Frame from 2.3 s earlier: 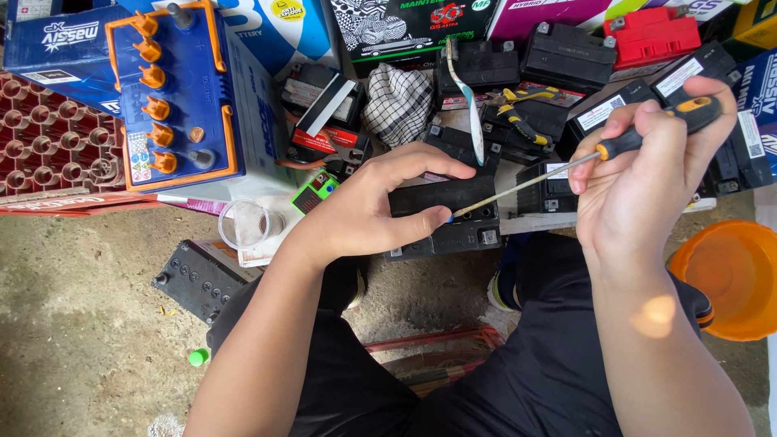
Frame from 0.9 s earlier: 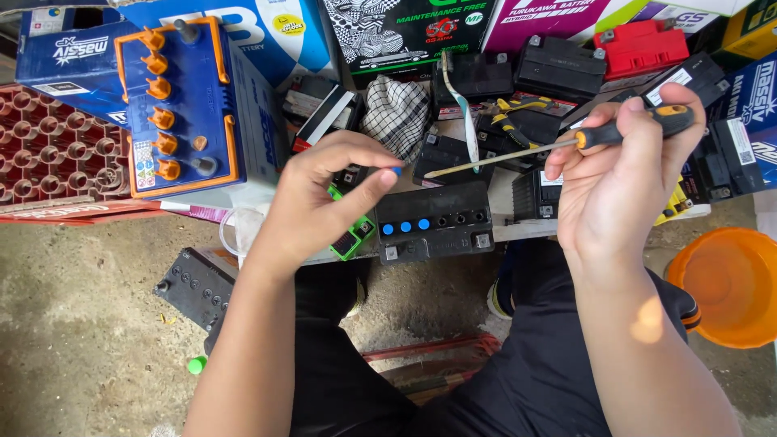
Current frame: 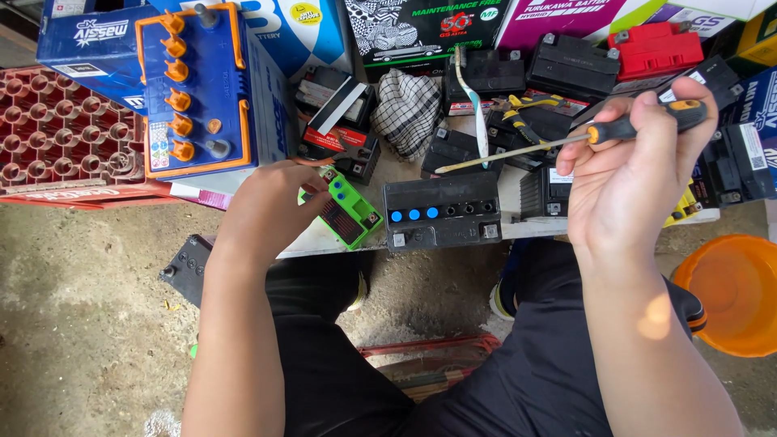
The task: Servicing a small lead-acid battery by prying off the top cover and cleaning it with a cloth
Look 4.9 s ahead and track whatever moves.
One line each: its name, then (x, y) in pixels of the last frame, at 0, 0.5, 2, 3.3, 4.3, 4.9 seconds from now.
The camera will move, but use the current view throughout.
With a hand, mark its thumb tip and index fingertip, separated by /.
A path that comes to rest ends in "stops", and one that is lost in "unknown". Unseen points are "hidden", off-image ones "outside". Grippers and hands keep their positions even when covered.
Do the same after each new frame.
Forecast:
black and orange screwdriver: (588, 136) (588, 145) (599, 178) (568, 156) (565, 139) (551, 143)
small blue cell cap: (432, 212) (432, 212) (432, 212) (433, 212) (358, 172) hidden
left hand: (323, 196)/(324, 194) (328, 200)/(327, 199) (431, 205)/(458, 166) (431, 207)/(457, 171) (356, 179)/(364, 169) (315, 198)/(317, 195)
right hand: (641, 106)/(669, 90) (639, 109)/(674, 86) (667, 136)/(730, 116) (613, 116)/(642, 96) (622, 103)/(652, 90) (605, 106)/(631, 88)

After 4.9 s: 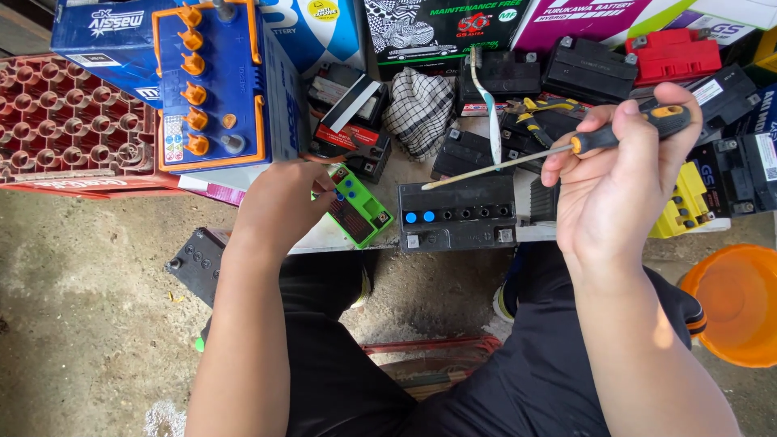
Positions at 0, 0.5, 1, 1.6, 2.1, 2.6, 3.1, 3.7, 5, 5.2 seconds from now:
black and orange screwdriver: (569, 147) (579, 151) (587, 161) (592, 188) (582, 171) (571, 161) (568, 155) (577, 151) stops
small blue cell cap: (429, 216) (429, 216) (429, 216) (429, 216) (429, 216) (428, 215) (432, 202) (433, 187) hidden hidden
left hand: (326, 195)/(328, 191) (330, 205)/(330, 195) (383, 167)/(395, 153) (421, 211)/(446, 178) (423, 211)/(448, 179) (419, 212)/(445, 178) (426, 202)/(443, 187) (427, 192)/(442, 181) (348, 218)/(349, 215) (351, 221)/(350, 214)
right hand: (627, 111)/(654, 94) (634, 113)/(662, 95) (646, 124)/(689, 95) (658, 150)/(725, 130) (636, 135)/(685, 106) (621, 123)/(655, 101) (616, 118)/(644, 103) (630, 116)/(659, 104) stops

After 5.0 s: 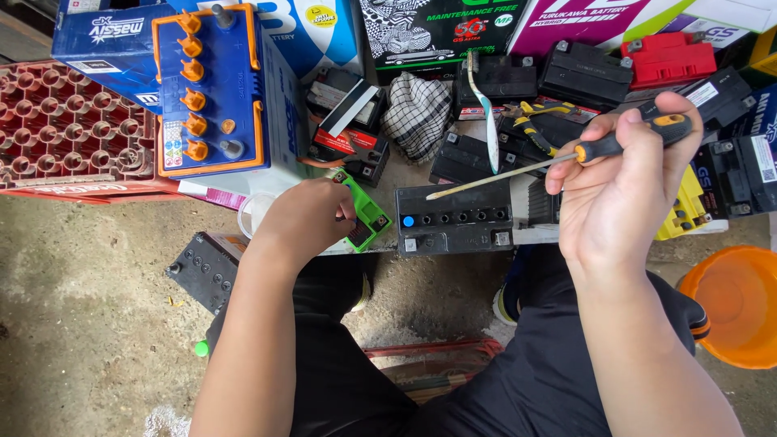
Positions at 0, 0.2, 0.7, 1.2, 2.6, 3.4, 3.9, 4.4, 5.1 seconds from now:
black and orange screwdriver: (574, 155) (577, 157) (577, 160) (564, 175) (557, 177) (542, 170) (547, 165) (546, 162) (553, 160)
small blue cell cap: (408, 221) (408, 221) (408, 221) (408, 221) (408, 221) (410, 219) (411, 209) (409, 200) (401, 197)
left hand: (346, 222)/(348, 219) (349, 225)/(349, 218) (342, 219)/(351, 206) (405, 204)/(414, 178) (407, 215)/(427, 185) (408, 215)/(423, 195) (407, 206)/(419, 201) (404, 197)/(416, 196) (396, 196)/(400, 196)
right hand: (627, 120)/(656, 105) (630, 122)/(657, 106) (630, 121)/(656, 106) (619, 134)/(662, 112) (609, 136)/(655, 118) (590, 132)/(620, 115) (598, 129)/(625, 114) (599, 125)/(623, 113) (605, 126)/(631, 116)

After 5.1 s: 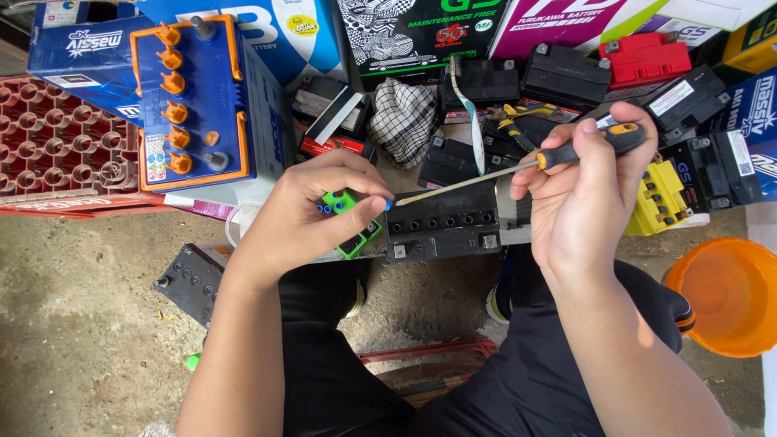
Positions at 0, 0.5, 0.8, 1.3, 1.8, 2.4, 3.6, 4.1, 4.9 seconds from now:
black and orange screwdriver: (537, 163) (551, 159) (552, 161) (570, 156) (663, 118) (678, 88) (592, 109) (596, 119) (596, 119)
white and teal toothbrush: (471, 114) (471, 114) (471, 114) (471, 114) (471, 114) (471, 114) (471, 114) (471, 114) (459, 102)
small blue cell cap: (387, 205) hidden hidden hidden hidden hidden (331, 231) stops
left hand: (382, 204)/(386, 204) (329, 214)/(333, 207) (327, 224)/(326, 224) (327, 235)/(330, 231) (335, 232)/(339, 213) (371, 168)/(387, 150) (346, 135)/(360, 113) (313, 119)/(324, 71) (330, 154)/(345, 106)
right hand: (585, 128)/(610, 117) (601, 126)/(628, 111) (602, 125)/(629, 110) (621, 121)/(647, 105) (736, 106)/(743, 90) (732, 88)/(759, 93) (589, 124)/(617, 97) (550, 119)/(569, 81) (465, 136)/(466, 104)

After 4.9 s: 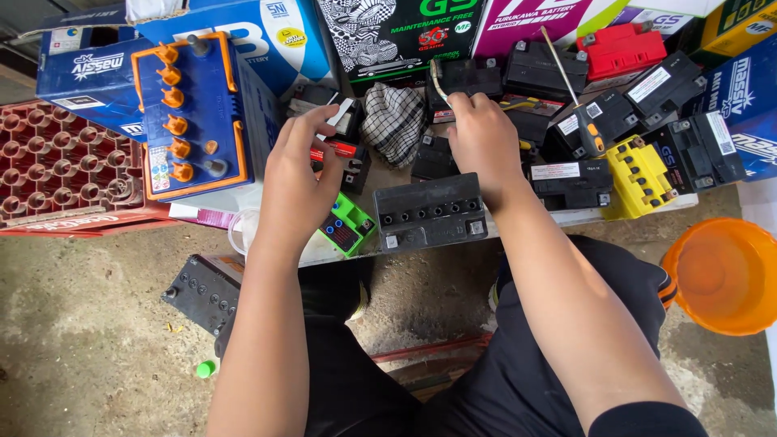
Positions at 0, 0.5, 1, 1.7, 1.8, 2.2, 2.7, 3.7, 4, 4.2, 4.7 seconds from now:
white and teal toothbrush: (447, 102) (464, 110) (489, 232) (444, 289) (447, 291) (429, 287) (487, 285) (428, 284) (439, 279) (432, 281) (496, 267)
left hand: (326, 156)/(337, 110) (322, 187)/(341, 133) (409, 278)/(368, 173) (428, 262)/(389, 191) (431, 263)/(389, 191) (428, 258)/(387, 189) (430, 264)/(388, 192) stops
right hand: (455, 134)/(454, 103) (474, 122)/(477, 86) (491, 273)/(497, 238) (450, 316)/(449, 286) (457, 321)/(453, 291) (442, 330)/(437, 291) (489, 314)/(495, 283) (442, 320)/(434, 288) (450, 318)/(446, 282) (445, 321)/(440, 284) (497, 296)/(506, 259)

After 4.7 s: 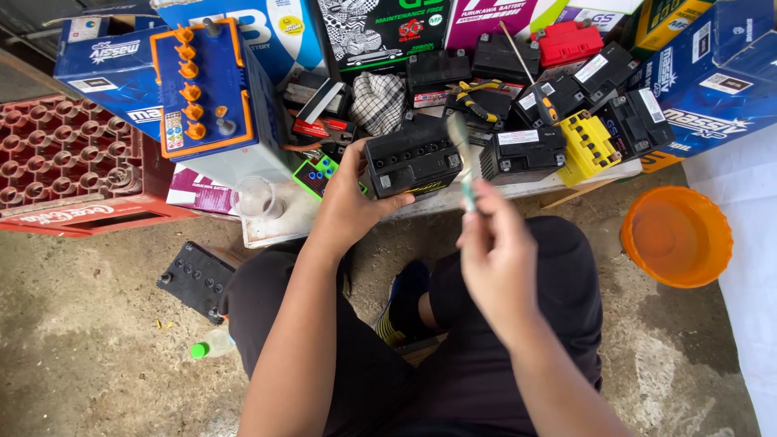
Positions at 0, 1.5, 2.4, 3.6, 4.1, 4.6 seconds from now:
white and teal toothbrush: (469, 188) (484, 68) stops
checkered cloth: (379, 102) (379, 102) (448, 86) (411, 200) (403, 185) (404, 197)
left hand: (416, 199)/(382, 141) (350, 67)/(357, 67) (411, 188)/(393, 101) stops
right hand: (472, 217)/(477, 182) (395, 89)/(392, 59) (468, 111)/(458, 50) (425, 225)/(409, 190) (426, 213)/(405, 173) (432, 228)/(403, 182)

